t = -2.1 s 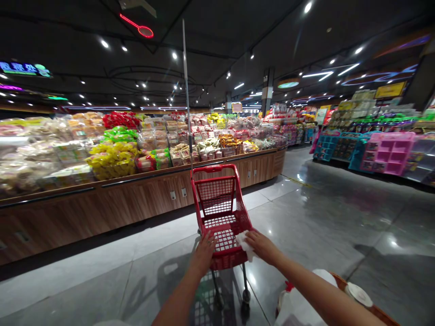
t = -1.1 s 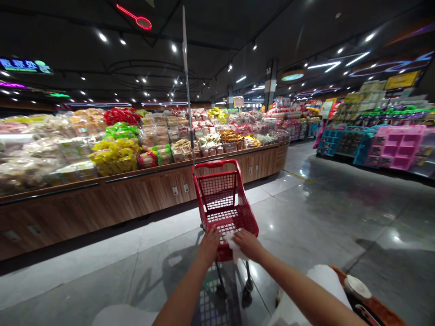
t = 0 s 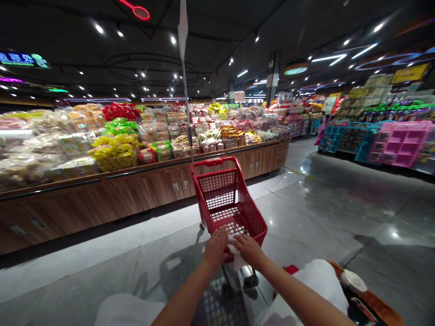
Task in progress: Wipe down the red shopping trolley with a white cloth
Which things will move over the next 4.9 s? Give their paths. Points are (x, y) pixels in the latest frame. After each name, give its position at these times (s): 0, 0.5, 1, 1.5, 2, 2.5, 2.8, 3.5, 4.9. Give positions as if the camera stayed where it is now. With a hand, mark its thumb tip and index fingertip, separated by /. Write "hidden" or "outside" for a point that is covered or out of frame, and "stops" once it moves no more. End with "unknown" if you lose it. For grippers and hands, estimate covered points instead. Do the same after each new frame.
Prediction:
red shopping trolley: (226, 212) (230, 209) (229, 210) (228, 208) (220, 210) (214, 217) (217, 217) (221, 217) (228, 221)
white cloth: (236, 251) (233, 236) (226, 242) (244, 237) (244, 223) (235, 231) (223, 230) (208, 226) (194, 221)
left hand: (226, 250)/(229, 230) (219, 227)/(226, 215) (210, 231)/(223, 218) (225, 232)/(234, 218) (201, 213)/(200, 208) (198, 223)/(197, 218) (200, 221)/(198, 216) (195, 222)/(200, 216) (180, 219)/(180, 201)
right hand: (237, 246)/(230, 241) (230, 241)/(225, 229) (231, 241)/(227, 230) (246, 234)/(239, 226) (245, 223)/(239, 215) (236, 227)/(234, 224) (225, 225)/(221, 220) (212, 223)/(208, 216) (192, 220)/(186, 210)

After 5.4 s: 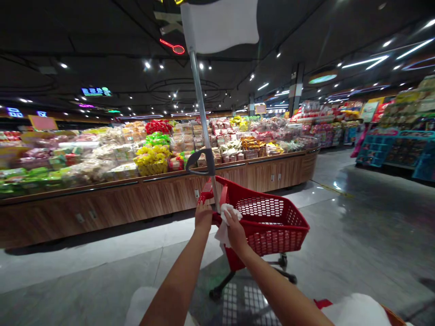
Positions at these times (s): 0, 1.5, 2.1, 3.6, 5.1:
red shopping trolley: (249, 224) (258, 218) (254, 218) (245, 215) (237, 209)
white cloth: (226, 224) (243, 209) (247, 218) (258, 221) (241, 214)
left hand: (214, 215)/(211, 206) (230, 208)/(229, 213) (234, 210)/(234, 217) (225, 204)/(224, 211) (222, 210)/(223, 199)
right hand: (233, 225)/(225, 212) (236, 213)/(230, 206) (244, 214)/(243, 205) (253, 210)/(252, 204) (240, 207)/(235, 205)

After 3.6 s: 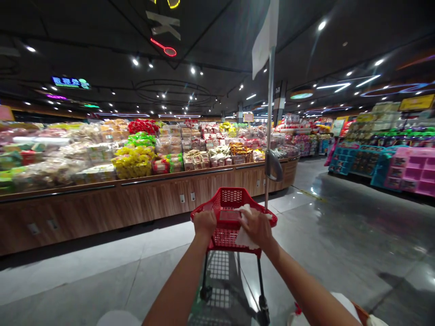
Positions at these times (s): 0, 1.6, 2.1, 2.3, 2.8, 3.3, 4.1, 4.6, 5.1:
red shopping trolley: (232, 222) (224, 215) (223, 216) (223, 219) (224, 224) (224, 226) stops
white cloth: (245, 227) (228, 221) (235, 216) (246, 223) (249, 219) (254, 218) (254, 229) (255, 226) (257, 225)
left hand: (212, 210)/(211, 218) (209, 217)/(210, 205) (217, 231)/(223, 216) (208, 227)/(214, 212) (223, 237)/(229, 219) (229, 243)/(235, 220) (231, 245)/(235, 220) (232, 246)/(235, 221) (235, 250)/(236, 223)
right hand: (240, 217)/(239, 211) (228, 214)/(223, 211) (228, 219)/(224, 213) (243, 217)/(241, 211) (245, 223)/(240, 218) (245, 225)/(243, 216) (249, 225)/(246, 219) (253, 225)/(248, 221) (254, 227)/(246, 219)

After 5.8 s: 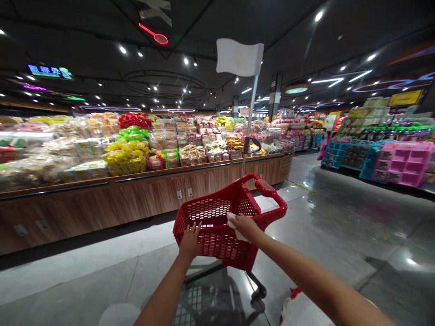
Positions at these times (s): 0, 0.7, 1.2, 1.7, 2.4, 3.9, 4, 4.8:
red shopping trolley: (224, 224) (225, 226) (227, 222) (227, 215) stops
white cloth: (235, 225) (247, 227) (229, 231) (231, 236) (228, 245) (247, 242) (247, 246) (226, 251)
left hand: (196, 244)/(200, 223) (195, 246)/(200, 223) (203, 252)/(205, 228) (195, 241)/(203, 223) (203, 251)/(213, 232) (218, 246)/(220, 233) (220, 245)/(221, 232) (213, 247)/(216, 237)
right hand: (236, 224)/(230, 221) (245, 222)/(242, 223) (228, 227)/(224, 227) (225, 238)/(217, 231) (230, 251)/(228, 232) (250, 244)/(246, 239) (248, 243)/(245, 240) (224, 248)/(221, 245)

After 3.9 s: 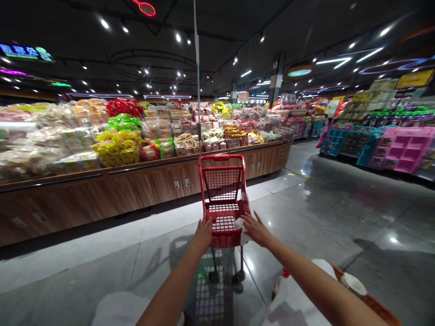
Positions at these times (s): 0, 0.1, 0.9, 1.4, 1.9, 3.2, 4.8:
white cloth: (241, 229) (241, 233) (221, 237) (234, 238) (246, 241) (240, 227) (227, 228)
left hand: (213, 233)/(215, 221) (215, 232)/(216, 220) (208, 235)/(211, 225) (217, 238)/(218, 226) (216, 230)/(226, 222) (207, 212)/(215, 202) (206, 208)/(207, 203)
right hand: (244, 230)/(240, 226) (243, 230)/(240, 227) (219, 235)/(216, 233) (235, 241)/(232, 233) (244, 240)/(238, 233) (237, 227)/(234, 217) (231, 222)/(228, 219)

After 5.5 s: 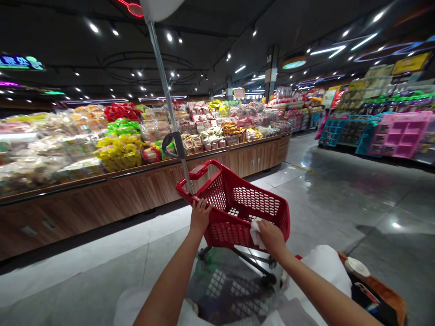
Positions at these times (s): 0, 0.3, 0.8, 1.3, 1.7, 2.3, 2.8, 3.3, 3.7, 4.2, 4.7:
red shopping trolley: (232, 209) (233, 208) (235, 209) (229, 204) (226, 202) (233, 206) (240, 198) (241, 194) (241, 193) (239, 195) (237, 200)
white cloth: (256, 234) (229, 223) (249, 230) (255, 212) (206, 206) (215, 208) (230, 202) (245, 203) (237, 195) (251, 192) (237, 195)
left hand: (206, 211)/(213, 204) (207, 213)/(212, 204) (205, 211)/(212, 203) (196, 205)/(197, 193) (194, 205)/(186, 190) (203, 217)/(198, 194) (222, 225)/(218, 197) (213, 183)/(214, 177) (218, 186)/(220, 182) (226, 189)/(226, 191) (224, 194)/(221, 200)
right hand: (260, 229)/(256, 225) (233, 217)/(231, 217) (251, 226)/(247, 224) (255, 208)/(249, 205) (207, 205)/(201, 195) (212, 216)/(205, 207) (223, 201)/(220, 202) (235, 209)/(229, 203) (230, 198)/(226, 188) (236, 197)/(235, 183) (228, 195)/(224, 187)

